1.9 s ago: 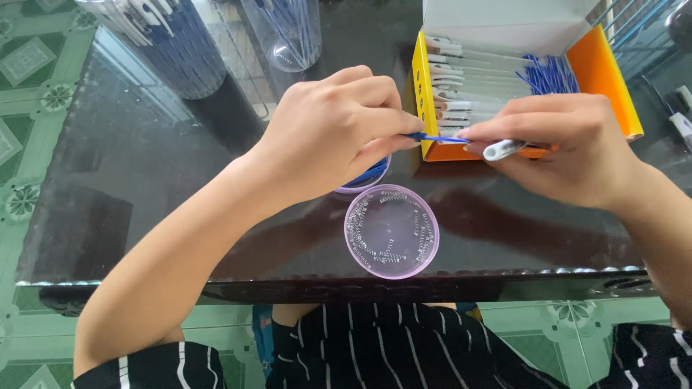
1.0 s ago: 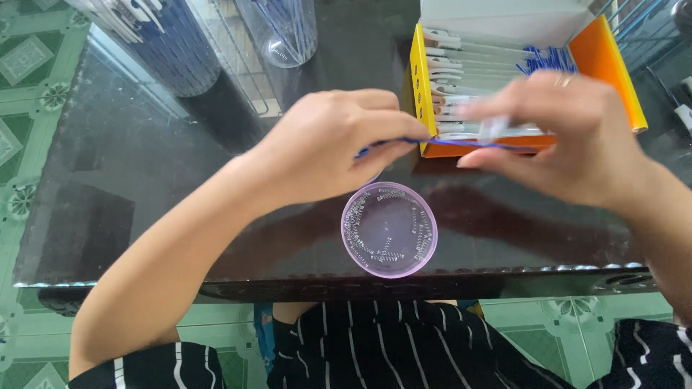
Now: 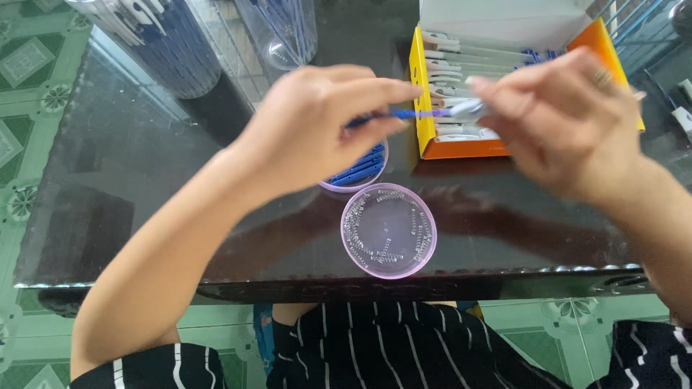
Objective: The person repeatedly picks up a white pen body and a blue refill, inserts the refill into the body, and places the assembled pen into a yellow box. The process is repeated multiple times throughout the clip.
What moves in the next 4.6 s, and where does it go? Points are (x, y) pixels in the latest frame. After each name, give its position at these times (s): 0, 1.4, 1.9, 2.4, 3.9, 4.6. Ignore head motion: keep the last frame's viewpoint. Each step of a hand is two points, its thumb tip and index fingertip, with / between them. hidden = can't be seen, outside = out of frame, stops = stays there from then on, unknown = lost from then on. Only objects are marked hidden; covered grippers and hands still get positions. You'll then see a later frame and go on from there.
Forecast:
white and clear pen body: (481, 107) (461, 150) hidden hidden hidden hidden
short blue pen plunger: (381, 116) (426, 153) hidden hidden hidden hidden
white and clear pen body: hidden hidden hidden hidden (463, 140) (445, 157)
left hand: (401, 122)/(418, 92) (424, 134)/(410, 142) unknown
right hand: (482, 105)/(477, 79) (462, 151)/(465, 142) (501, 77)/(524, 26) (482, 126)/(472, 97) (470, 144)/(453, 132) (457, 160)/(441, 145)

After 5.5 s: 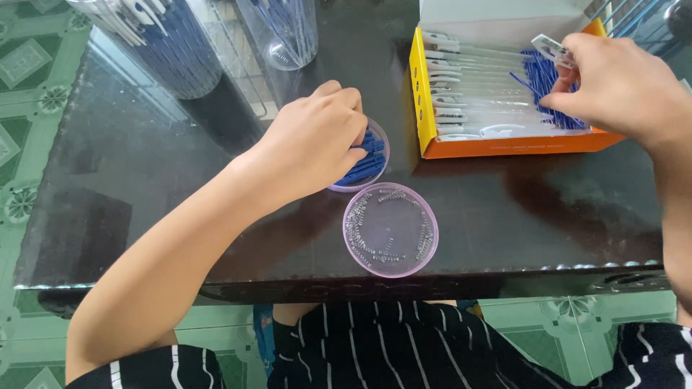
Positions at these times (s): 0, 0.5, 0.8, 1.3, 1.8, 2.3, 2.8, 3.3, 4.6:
white and clear pen body: (556, 52) (554, 55) (510, 138) (505, 142) (496, 136) (552, 47) (491, 96) (466, 141) (461, 33)
thin blue ink refill: hidden (524, 39) (453, 136) (450, 140) (457, 165) (471, 74) (441, 108) hidden hidden
short blue pen plunger: hidden (394, 113) (413, 126) (414, 132) (398, 121) (382, 111) (400, 128) (420, 147) hidden
left hand: (359, 149)/(348, 144) (382, 118)/(377, 116) (395, 130)/(398, 123) (392, 134)/(397, 127) (395, 172)/(434, 156) (379, 116)/(411, 91) (378, 128)/(417, 104) (440, 180)/(434, 123) (338, 32)/(348, 27)
right hand: (550, 103)/(573, 88) (531, 78)/(533, 58) (488, 154)/(467, 138) (486, 158)/(461, 143) (478, 163)/(464, 140) (550, 56)/(528, 40) (481, 98)/(480, 76) (463, 142)/(476, 117) (513, 129)/(572, 55)

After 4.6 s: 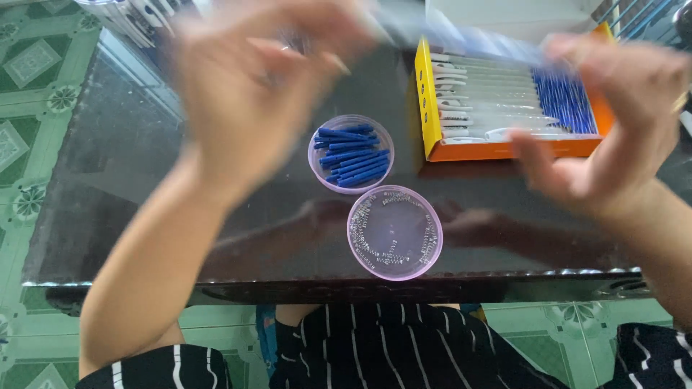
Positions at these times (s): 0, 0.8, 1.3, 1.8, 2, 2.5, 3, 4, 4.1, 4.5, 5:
white and clear pen body: hidden hidden (487, 98) (496, 130) (467, 168) (456, 169) (452, 164) (580, 64) (574, 75) (562, 68) (571, 64)
right hand: (517, 134)/(577, 60) (485, 127)/(478, 93) (491, 110)/(481, 93) (488, 140)/(468, 121) (470, 181)/(446, 164) (463, 186)/(445, 163) (457, 175)/(440, 156) (547, 98)/(575, 82) (547, 105)/(574, 91) (558, 98)/(571, 86) (530, 82)/(516, 63)

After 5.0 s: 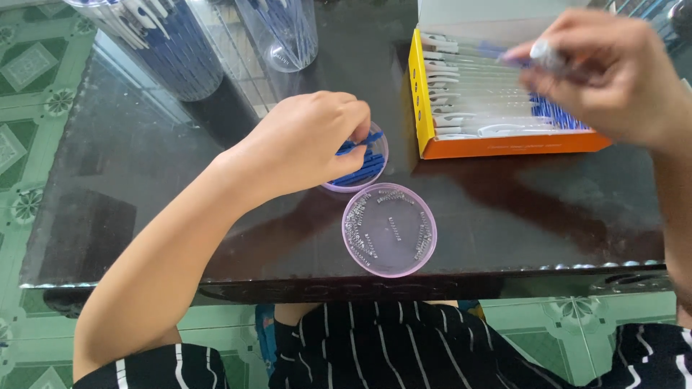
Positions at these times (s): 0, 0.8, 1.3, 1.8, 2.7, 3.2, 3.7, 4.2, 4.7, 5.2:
white and clear pen body: (562, 62) (518, 133) (479, 174) (499, 89) (492, 98) (460, 142) (459, 150) (452, 156) hidden hidden
thin blue ink refill: (500, 53) (448, 139) (446, 165) (453, 111) (440, 112) hidden hidden hidden hidden hidden
short blue pen plunger: (362, 142) (383, 150) (419, 164) (365, 132) (361, 129) (394, 146) (410, 154) (417, 158) hidden hidden
left hand: (361, 151)/(352, 145) (393, 154)/(406, 142) (417, 175)/(436, 151) (398, 136)/(406, 125) (391, 129)/(400, 124) (424, 183)/(430, 90) (407, 161)/(398, 145) (422, 160)/(419, 143) unknown
right hand: (523, 80)/(508, 62) (472, 147)/(454, 136) (457, 172)/(444, 159) (516, 96)/(475, 91) (497, 98)/(479, 72) (466, 146)/(468, 110) (463, 153)/(465, 121) (462, 158)/(473, 134) (512, 76)/(510, 47) (486, 112)/(487, 92)

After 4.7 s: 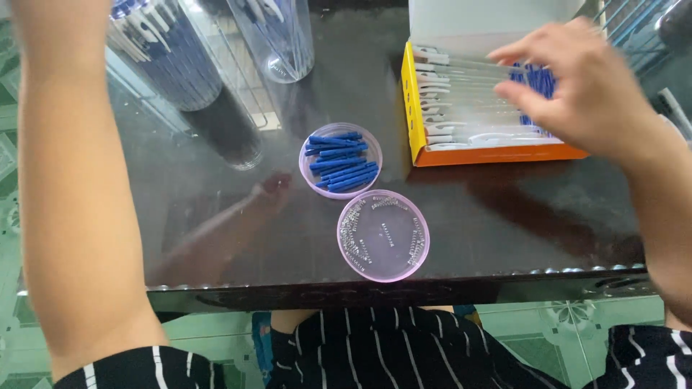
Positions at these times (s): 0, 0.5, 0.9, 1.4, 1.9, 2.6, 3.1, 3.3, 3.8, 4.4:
white and clear pen body: hidden hidden hidden (470, 62) (449, 128) (441, 141) (556, 59) (580, 17) (554, 46) (510, 126)
right hand: (500, 89)/(497, 61) (477, 123)/(478, 103) (473, 127)/(477, 111) (508, 76)/(492, 73) (469, 131)/(454, 113) (453, 141)/(443, 123) (491, 123)/(511, 109) (535, 70)/(578, 71) (556, 99)/(563, 87) (484, 146)/(460, 145)

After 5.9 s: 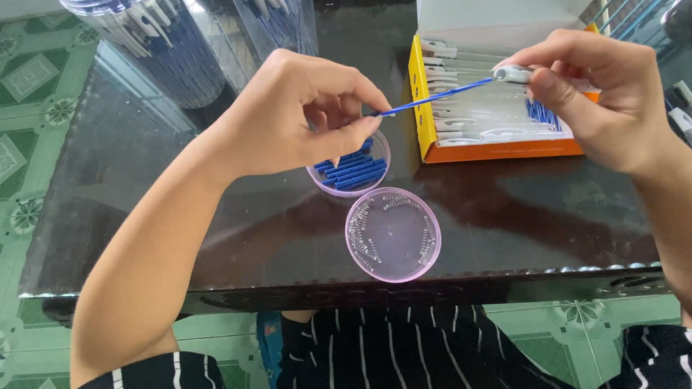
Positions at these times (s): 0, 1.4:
white and clear pen body: (521, 75) (447, 156)
short blue pen plunger: (373, 117) (408, 157)
left hand: (371, 125)/(384, 120) (414, 162)/(390, 152)
right hand: (530, 81)/(514, 68) (460, 156)/(449, 140)

